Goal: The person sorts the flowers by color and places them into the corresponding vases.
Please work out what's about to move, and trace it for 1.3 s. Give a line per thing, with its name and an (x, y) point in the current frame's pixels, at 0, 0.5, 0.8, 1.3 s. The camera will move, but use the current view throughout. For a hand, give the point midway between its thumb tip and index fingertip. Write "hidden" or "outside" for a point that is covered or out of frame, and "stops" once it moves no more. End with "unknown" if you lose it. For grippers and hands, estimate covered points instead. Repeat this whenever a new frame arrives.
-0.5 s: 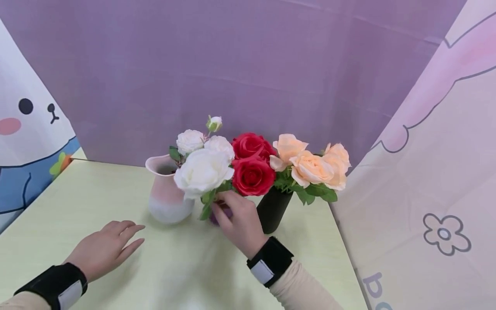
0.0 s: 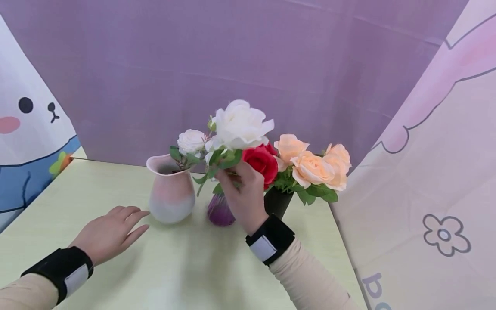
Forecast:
large white rose: (239, 129) (258, 131) (232, 141) (213, 151)
left hand: (149, 219) (159, 210) (164, 216) (167, 226)
right hand: (218, 167) (216, 155) (202, 168) (192, 163)

